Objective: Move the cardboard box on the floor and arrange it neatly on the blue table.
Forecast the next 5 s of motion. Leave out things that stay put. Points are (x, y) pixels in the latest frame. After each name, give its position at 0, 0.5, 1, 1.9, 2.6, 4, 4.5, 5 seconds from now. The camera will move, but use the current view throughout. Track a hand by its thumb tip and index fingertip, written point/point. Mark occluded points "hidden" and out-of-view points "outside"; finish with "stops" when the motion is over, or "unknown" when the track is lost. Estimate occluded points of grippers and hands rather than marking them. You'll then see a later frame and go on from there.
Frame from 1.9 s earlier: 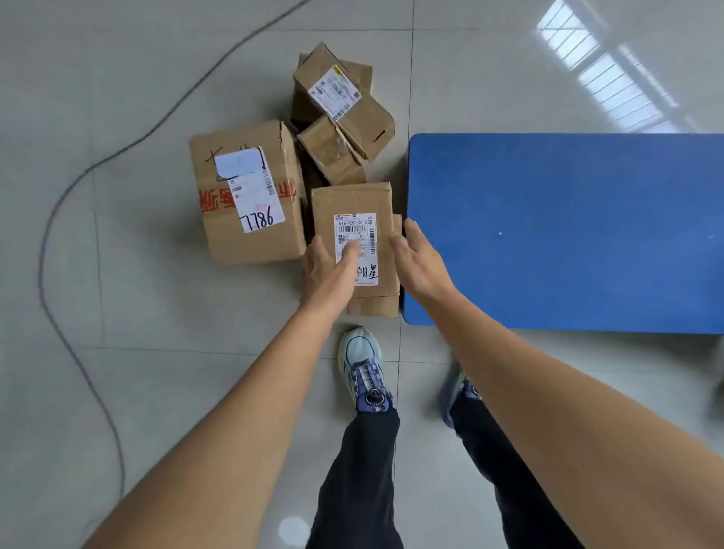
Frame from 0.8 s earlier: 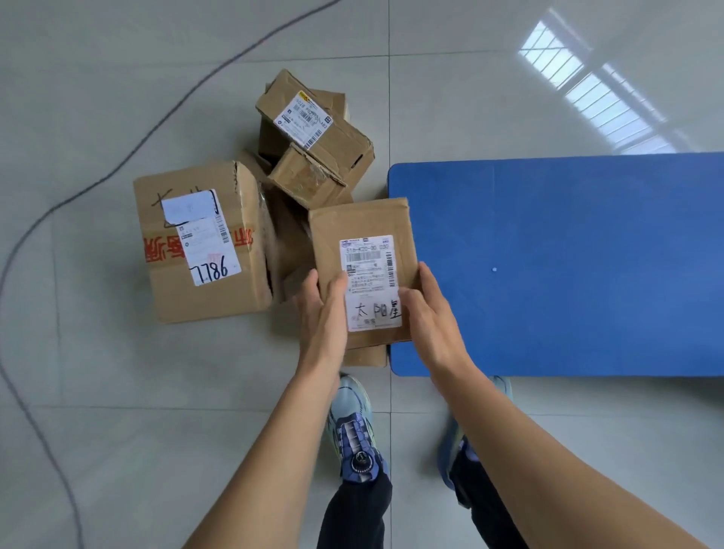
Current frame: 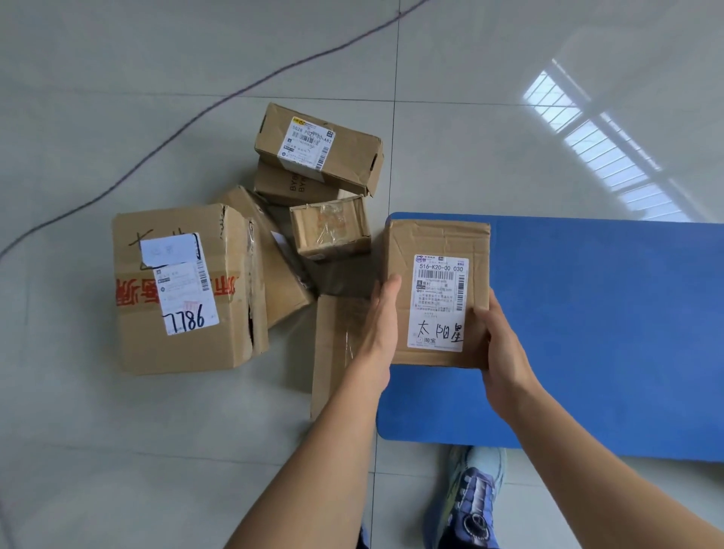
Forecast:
medium cardboard box with handwritten white label: (438, 293) (439, 280) (438, 275) stops
large cardboard box marked 7786: (185, 289) (185, 289) (185, 289) (185, 289) (175, 287) (599, 268) (572, 270) (572, 277)
left hand: (402, 273)/(394, 277) (400, 257)/(388, 257) (401, 255)/(377, 258) (115, 361)/(127, 338) (108, 284)/(146, 290) (576, 281)/(517, 263) (557, 290)/(498, 264) (558, 292)/(498, 269)
right hand: (481, 308)/(463, 279) (470, 289)/(453, 277) (469, 282)/(460, 266) (257, 330)/(292, 294) (195, 286)/(220, 276) (677, 272)/(628, 270) (613, 309)/(609, 270) (613, 314)/(609, 276)

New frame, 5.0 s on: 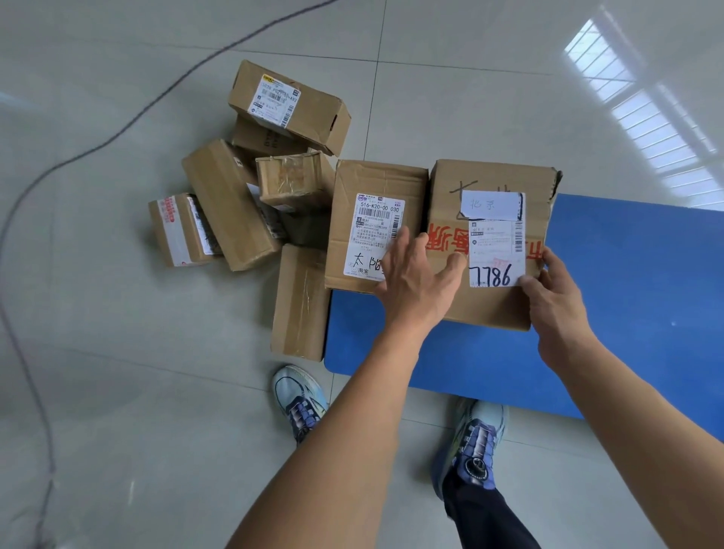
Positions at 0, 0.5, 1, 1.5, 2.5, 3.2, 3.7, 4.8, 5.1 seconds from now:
plain cardboard box with clear tape seam: (302, 302) (302, 302) (302, 302) (300, 297) (238, 309) (594, 279) (636, 258) (575, 266) (575, 266)
left hand: (460, 252)/(425, 229) (387, 271)/(365, 246) (269, 324)/(260, 302) (287, 316)/(272, 298) (196, 325)/(208, 304) (594, 319)/(516, 258) (667, 276)/(587, 260) (606, 284)/(559, 246) (537, 260)/(502, 231)
right hand: (524, 280)/(530, 245) (496, 280)/(518, 239) (303, 349)/(320, 316) (299, 330)/(312, 312) (239, 348)/(283, 311) (638, 363)/(621, 296) (674, 314)/(663, 266) (614, 288)/(635, 258) (586, 263)/(599, 216)

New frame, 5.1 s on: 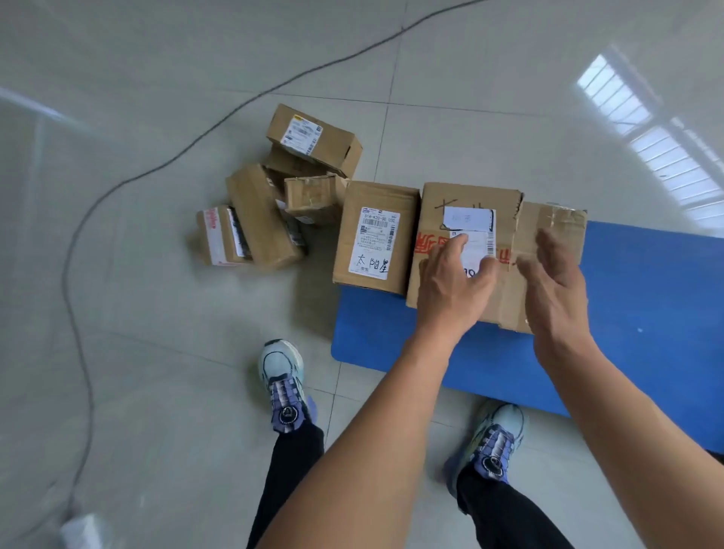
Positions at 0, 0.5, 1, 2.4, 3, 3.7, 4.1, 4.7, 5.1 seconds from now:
long cardboard box with brown tape: (264, 216) (264, 216) (264, 216) (370, 209) (636, 286) (668, 301) (627, 295) (612, 290) (607, 283)
left hand: (487, 255)/(467, 235) (270, 253)/(268, 245) (252, 237)/(245, 235) (348, 258)/(347, 250) (621, 336)/(575, 307) (695, 345)/(635, 318) (645, 340)/(594, 318) (612, 337)/(576, 306) (610, 338)/(573, 307)
right hand: (524, 258)/(539, 226) (278, 244)/(290, 233) (271, 229)/(288, 222) (418, 257)/(425, 239) (699, 363)/(694, 338) (715, 372)/(712, 336) (664, 365)/(664, 328) (633, 350)/(652, 309) (630, 342)/(650, 302)

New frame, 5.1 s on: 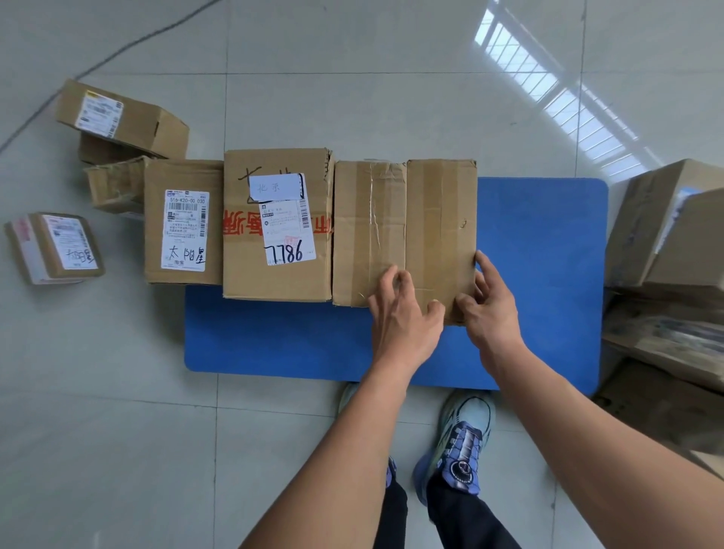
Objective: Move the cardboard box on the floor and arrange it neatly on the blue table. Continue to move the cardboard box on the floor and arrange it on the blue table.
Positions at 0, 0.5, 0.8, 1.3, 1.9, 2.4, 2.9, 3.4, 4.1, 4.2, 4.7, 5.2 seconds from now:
cardboard box with red tape and white labels: outside outside outside outside outside outside (719, 301) (541, 231) (516, 231) stops
left hand: (433, 299)/(404, 271) (487, 308)/(460, 276) (637, 397)/(590, 358) outside outside outside outside/(703, 344) (549, 270)/(512, 284) (525, 277)/(508, 282) (524, 278)/(508, 280) (530, 285)/(511, 286) (678, 378)/(646, 359)
right hand: (465, 299)/(479, 253) (522, 318)/(542, 276) (635, 408)/(660, 357) outside outside outside outside (605, 256)/(597, 240) (568, 266)/(547, 250) (565, 264)/(543, 248) (571, 262)/(553, 244) outside

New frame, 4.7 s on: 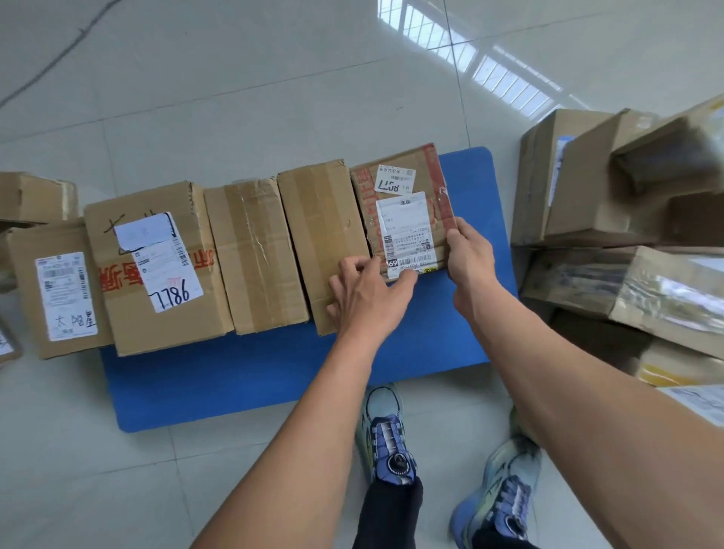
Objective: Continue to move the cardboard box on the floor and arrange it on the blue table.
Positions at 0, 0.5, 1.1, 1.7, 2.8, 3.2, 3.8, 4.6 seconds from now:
narrow cardboard box with glossy tape: (695, 408) (695, 408) (695, 408) outside (507, 221) (476, 217) (466, 224) (464, 213)
left hand: (408, 269)/(396, 273) (538, 331)/(520, 317) outside outside (566, 231)/(523, 244) (517, 223)/(483, 233) (432, 221)/(403, 168) (449, 230)/(431, 169)
right hand: (451, 235)/(433, 221) (590, 317)/(582, 289) outside outside (575, 233)/(571, 214) (521, 223)/(527, 202) (493, 243)/(513, 229) (495, 246)/(518, 225)

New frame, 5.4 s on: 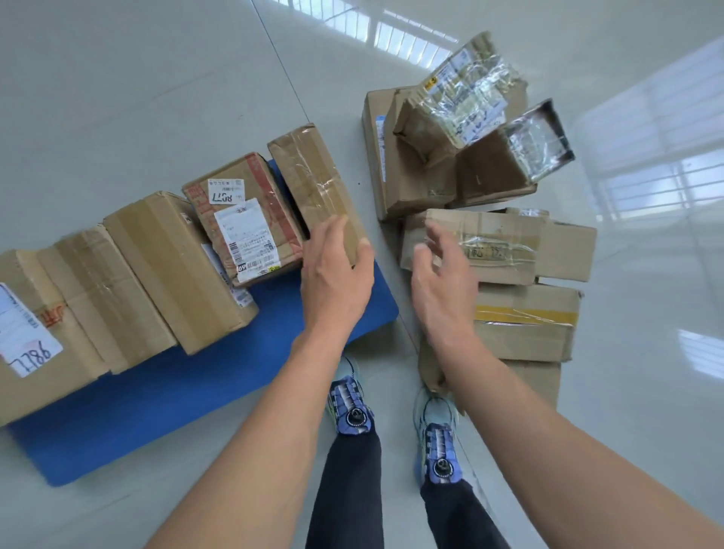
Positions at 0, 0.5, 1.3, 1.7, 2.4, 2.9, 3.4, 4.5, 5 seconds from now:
cardboard box with wrinkled tape and black stamp: (477, 246) (477, 244) (357, 339) (343, 327) (346, 311) (343, 313) (329, 319) stops
cardboard box with yellow tape stripe: (520, 321) (520, 321) (520, 321) (520, 321) (520, 321) (520, 321) (520, 321) (555, 334) (459, 411)
left hand: (361, 236)/(342, 212) (453, 249)/(414, 236) (309, 385)/(315, 376) (287, 361)/(302, 347) (287, 344)/(312, 333) (289, 342)/(313, 331) (302, 396)/(317, 387) (516, 354)/(473, 327) (371, 537)/(362, 452)
right hand: (424, 246)/(428, 221) (536, 253)/(525, 249) (423, 318)/(400, 321) (400, 312)/(383, 315) (390, 308)/(376, 310) (391, 308)/(379, 312) (439, 327)/(414, 331) (628, 344)/(611, 360) (590, 414)/(555, 414)

